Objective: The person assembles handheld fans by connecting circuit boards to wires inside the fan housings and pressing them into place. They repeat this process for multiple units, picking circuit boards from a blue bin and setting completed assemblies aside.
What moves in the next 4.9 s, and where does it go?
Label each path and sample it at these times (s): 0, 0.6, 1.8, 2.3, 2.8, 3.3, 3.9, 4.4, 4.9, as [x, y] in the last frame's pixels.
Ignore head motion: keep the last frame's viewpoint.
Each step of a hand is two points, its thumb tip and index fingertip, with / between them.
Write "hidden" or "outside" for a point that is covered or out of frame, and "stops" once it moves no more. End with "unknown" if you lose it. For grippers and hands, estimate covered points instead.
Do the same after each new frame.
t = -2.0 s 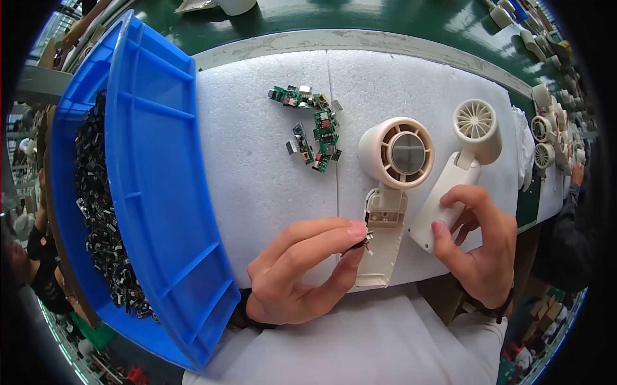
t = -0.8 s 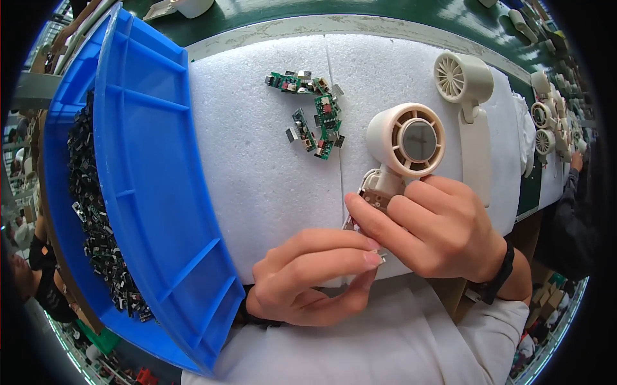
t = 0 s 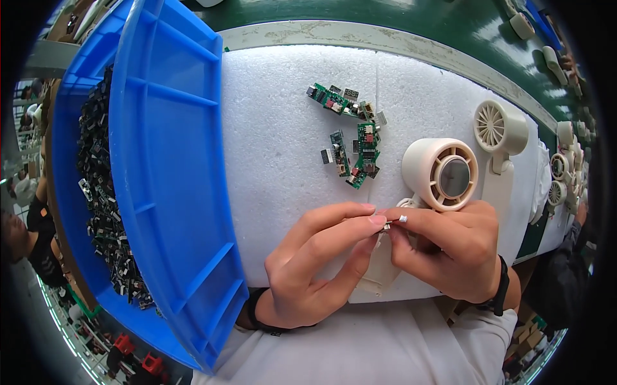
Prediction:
open fan housing with pink-rimmed head: [421, 204] [423, 213] [432, 210] [435, 216] [430, 213] [439, 215] [438, 220] [435, 220] [431, 218]
small green circuit board: [382, 229] [380, 238] [388, 239] [399, 251] [402, 245] [402, 248] [413, 246] stops
left hand: [364, 241]/[369, 215] [369, 243]/[377, 222] [373, 246]/[383, 209] [372, 255]/[396, 237] [375, 252]/[399, 240] [385, 262]/[401, 235] [385, 257]/[408, 236] [385, 254]/[410, 240] [389, 257]/[407, 243]
right hand: [399, 234]/[398, 221] [403, 240]/[402, 227] [410, 242]/[417, 231] [422, 250]/[420, 240] [416, 245]/[417, 233] [435, 254]/[428, 240] [431, 253]/[432, 246] [429, 252]/[433, 247] [421, 258]/[422, 243]

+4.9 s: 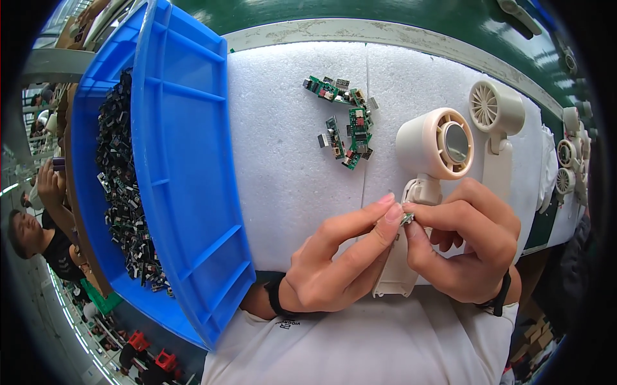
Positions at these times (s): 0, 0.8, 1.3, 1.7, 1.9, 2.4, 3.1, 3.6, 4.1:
open fan housing with pink-rimmed head: [424, 190] [429, 183] [429, 182] [436, 187] [439, 189] [447, 205] outside outside hidden
small green circuit board: [406, 218] [394, 196] [389, 192] [400, 192] [402, 197] [415, 221] hidden hidden hidden
small green circuit board: [356, 155] [356, 155] [356, 155] [356, 155] [356, 155] [356, 155] [356, 155] [370, 182] [375, 198]
left hand: [385, 229]/[397, 210] [380, 215]/[390, 180] [377, 209]/[385, 176] [384, 210]/[396, 180] [384, 214]/[394, 184] [390, 237]/[408, 204] [376, 199]/[385, 168] [389, 222]/[399, 191] [383, 233]/[401, 211]
right hand: [415, 228]/[412, 209] [434, 198]/[457, 155] [422, 208]/[444, 162] [428, 211]/[457, 170] [430, 210]/[455, 168] [458, 235]/[457, 169] outside outside [418, 24]/outside

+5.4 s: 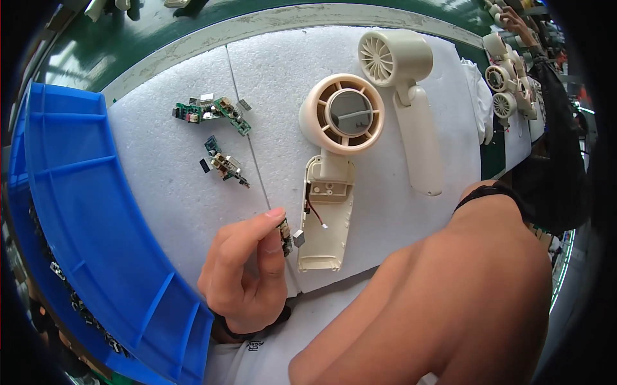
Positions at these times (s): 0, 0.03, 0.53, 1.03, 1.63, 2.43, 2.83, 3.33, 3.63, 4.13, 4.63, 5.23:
open fan housing with pink-rimmed head: [333, 166] [333, 166] [333, 166] [333, 166] [342, 166] [340, 165] [338, 161] [340, 160] [347, 157] [345, 161] [340, 177] [343, 180]
small green circuit board: [287, 237] [287, 239] [291, 234] [286, 235] [320, 269] [313, 263] [321, 265] [307, 232] [301, 216] [295, 226] [295, 222] [309, 225]
left hand: [272, 233]/[271, 216] [272, 233]/[271, 217] [270, 228]/[269, 214] [273, 226]/[270, 210] [319, 252]/[333, 244] [309, 245]/[322, 231] [314, 245]/[329, 228] [281, 214]/[277, 194] [300, 229]/[300, 203] [283, 241]/[299, 211] [283, 236]/[275, 201] [299, 238]/[299, 211]
right hand: [458, 304]/[465, 304] [472, 304]/[481, 303] [463, 243]/[466, 234] [427, 196]/[415, 177] [354, 223]/[314, 200] [350, 205]/[321, 186] [333, 205]/[315, 190] [327, 195]/[312, 181] [342, 199]/[335, 191] [344, 197]/[333, 194] [339, 217]/[326, 214] [342, 220]/[332, 215]

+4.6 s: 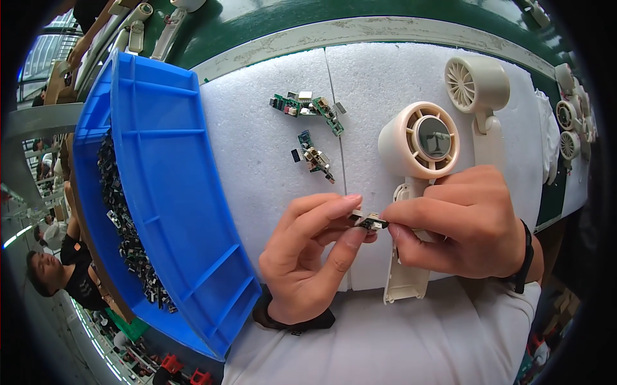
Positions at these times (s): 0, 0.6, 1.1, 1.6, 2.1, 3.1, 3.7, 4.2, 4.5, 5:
open fan housing with pink-rimmed head: [415, 190] [417, 194] [422, 203] [421, 204] [415, 178] [422, 173] [419, 173] stops
small green circuit board: [369, 222] [380, 229] [389, 241] [393, 243] [386, 204] [391, 201] [394, 203] stops
left hand: [352, 233]/[353, 199] [365, 239]/[373, 214] [365, 251]/[384, 229] [372, 253]/[390, 233] [374, 224]/[379, 193] [378, 219]/[386, 189] [379, 221]/[388, 191] [376, 223]/[384, 194] [374, 222]/[386, 194] [372, 219]/[378, 196]
right hand: [406, 227]/[395, 221] [408, 231]/[401, 224] [415, 241]/[406, 235] [409, 248]/[406, 232] [412, 227]/[409, 212] [409, 240]/[399, 222] [438, 180]/[426, 170] [426, 201]/[409, 194] [426, 203]/[415, 191] [412, 207]/[398, 197]

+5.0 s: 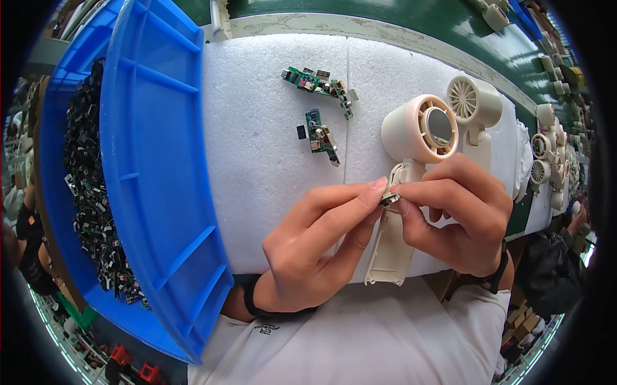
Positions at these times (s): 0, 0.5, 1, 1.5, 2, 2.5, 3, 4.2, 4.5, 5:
open fan housing with pink-rimmed head: [410, 173] [409, 170] [427, 115] outside outside hidden hidden hidden hidden hidden
small green circuit board: [389, 199] [392, 194] [399, 118] hidden hidden hidden hidden hidden hidden hidden
open fan housing with pink-rimmed head: hidden hidden outside outside [485, 32] [394, 163] [386, 159] [386, 176] [389, 180] [389, 185]
small green circuit board: [329, 145] [329, 145] [329, 145] [354, 155] [346, 173] [343, 192] [376, 211] [380, 213] [384, 218] [386, 227]
left hand: [363, 211]/[378, 186] [365, 205]/[379, 185] [339, 176]/[332, 132] [346, 183]/[356, 151] [330, 195]/[320, 155] [322, 207]/[331, 202] [362, 252]/[372, 229] [353, 224]/[369, 193] [353, 232]/[372, 206] [356, 244]/[379, 213]
right hand: [405, 203]/[398, 190] [397, 206]/[398, 190] [453, 103]/[421, 29] outside [488, 46]/[475, 5] [423, 220]/[399, 193] [404, 206]/[386, 179] [400, 219]/[386, 204] [400, 221]/[390, 209] [398, 230]/[394, 215]

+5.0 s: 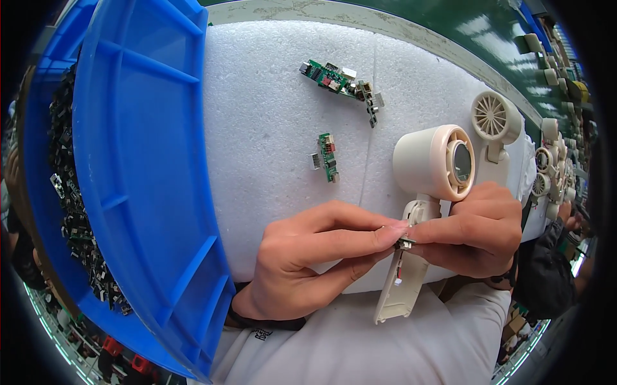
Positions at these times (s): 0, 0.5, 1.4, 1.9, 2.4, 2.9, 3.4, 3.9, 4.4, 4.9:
open fan housing with pink-rimmed head: [424, 210] [430, 202] [427, 208] [429, 207] [426, 202] [416, 197] [396, 210] [384, 207] [389, 207] [409, 210]
small green circuit board: [405, 243] [406, 236] [405, 223] [411, 226] [409, 224] [412, 216] [410, 223] [398, 222] [401, 226] [423, 232]
left hand: [372, 257]/[402, 231] [373, 244]/[403, 225] [371, 236]/[396, 210] [376, 235]/[408, 219] [365, 239]/[398, 221] [369, 228]/[397, 215] [380, 248]/[397, 222] [374, 239]/[384, 215] [373, 244]/[390, 222] [385, 241]/[415, 230]
right hand: [415, 244]/[415, 232] [410, 232]/[414, 217] [422, 245]/[428, 233] [424, 233]/[429, 218] [410, 236]/[411, 218] [411, 235]/[413, 218] [403, 235]/[427, 195] [393, 236]/[416, 191] [395, 240]/[415, 193] [434, 201]/[449, 130]

